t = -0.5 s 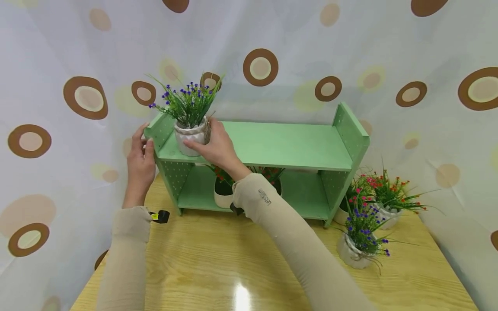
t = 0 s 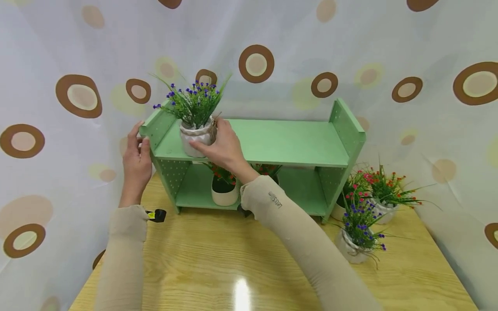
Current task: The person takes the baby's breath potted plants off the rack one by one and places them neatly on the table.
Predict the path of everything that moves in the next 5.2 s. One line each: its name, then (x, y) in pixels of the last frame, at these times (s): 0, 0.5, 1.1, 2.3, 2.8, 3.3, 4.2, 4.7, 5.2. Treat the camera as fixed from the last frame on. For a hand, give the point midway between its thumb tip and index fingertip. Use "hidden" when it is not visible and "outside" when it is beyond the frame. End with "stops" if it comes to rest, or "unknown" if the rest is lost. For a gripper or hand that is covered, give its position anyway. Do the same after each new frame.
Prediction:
purple flower plant in white ribbed pot: (197, 129) (229, 126) (271, 140) (383, 182) (421, 207) (430, 223) (415, 239) (411, 240) (409, 243)
right hand: (211, 130) (240, 128) (280, 144) (387, 187) (424, 212) (434, 224) (419, 242) (413, 241) (408, 237)

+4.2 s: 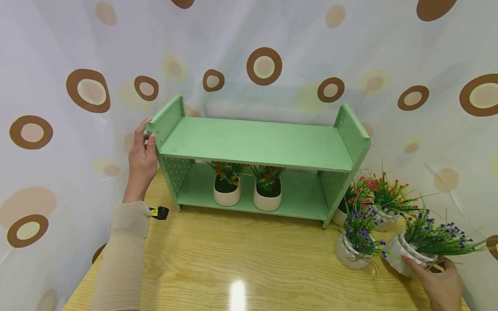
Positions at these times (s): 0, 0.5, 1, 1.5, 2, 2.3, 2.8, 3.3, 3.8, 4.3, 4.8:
orange flower plant in cream oval pot: (268, 188) (268, 188) (268, 188) (268, 188) (268, 188) (268, 188) (268, 188) (268, 188) (268, 187) (269, 187) (277, 193)
right hand: (420, 251) (413, 248) (409, 245) (409, 244) (414, 250) (435, 242) (362, 208) (294, 188) (275, 181) (275, 183) (281, 190)

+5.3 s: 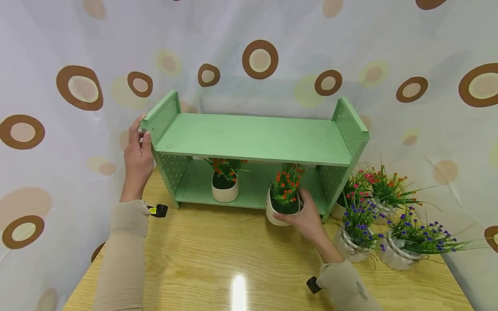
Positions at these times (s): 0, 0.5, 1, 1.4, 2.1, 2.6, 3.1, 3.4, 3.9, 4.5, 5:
orange flower plant in cream oval pot: (284, 199) (289, 211) (293, 220) (294, 226) (294, 230) stops
right hand: (288, 198) (291, 211) (294, 218) (296, 226) (297, 228) (296, 228) (298, 229) (297, 228) (296, 228) (310, 221) (356, 167)

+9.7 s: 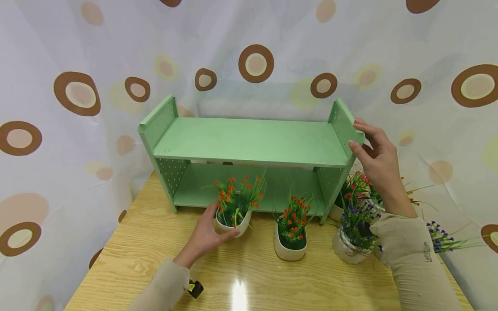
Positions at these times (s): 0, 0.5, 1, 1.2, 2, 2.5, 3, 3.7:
orange flower plant in cream oval pot: (233, 213) (234, 218) (234, 221) (235, 223) (238, 230) stops
left hand: (236, 212) (238, 216) (237, 221) (239, 222) (242, 226) stops

